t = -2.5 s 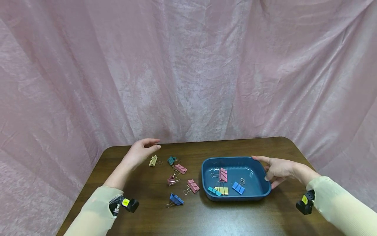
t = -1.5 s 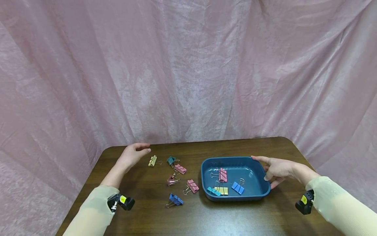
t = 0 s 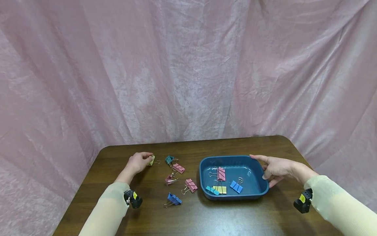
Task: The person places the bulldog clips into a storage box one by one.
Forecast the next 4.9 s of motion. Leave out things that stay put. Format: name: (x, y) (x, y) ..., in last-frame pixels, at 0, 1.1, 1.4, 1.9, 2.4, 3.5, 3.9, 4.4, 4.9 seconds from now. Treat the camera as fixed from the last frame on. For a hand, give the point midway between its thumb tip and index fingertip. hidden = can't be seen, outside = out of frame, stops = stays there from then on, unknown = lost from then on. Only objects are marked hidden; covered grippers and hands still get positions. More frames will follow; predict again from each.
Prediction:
yellow bulldog clip: (151, 161) (149, 166) (150, 168) (151, 170) (151, 170) (151, 170) (149, 170) (146, 167) (148, 163)
left hand: (151, 156) (151, 159) (150, 160) (149, 160) (146, 160) (149, 161) (146, 161) (143, 158) (144, 154)

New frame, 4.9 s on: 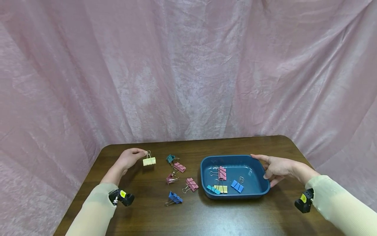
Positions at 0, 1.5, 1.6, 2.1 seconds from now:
yellow bulldog clip: (149, 161) (171, 154) (174, 154) (183, 156)
left hand: (146, 153) (168, 144) (170, 144) (180, 146)

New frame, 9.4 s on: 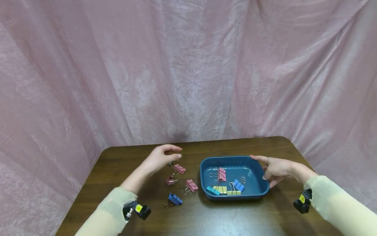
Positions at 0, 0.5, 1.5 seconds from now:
left hand: (180, 153) (172, 151) (166, 150)

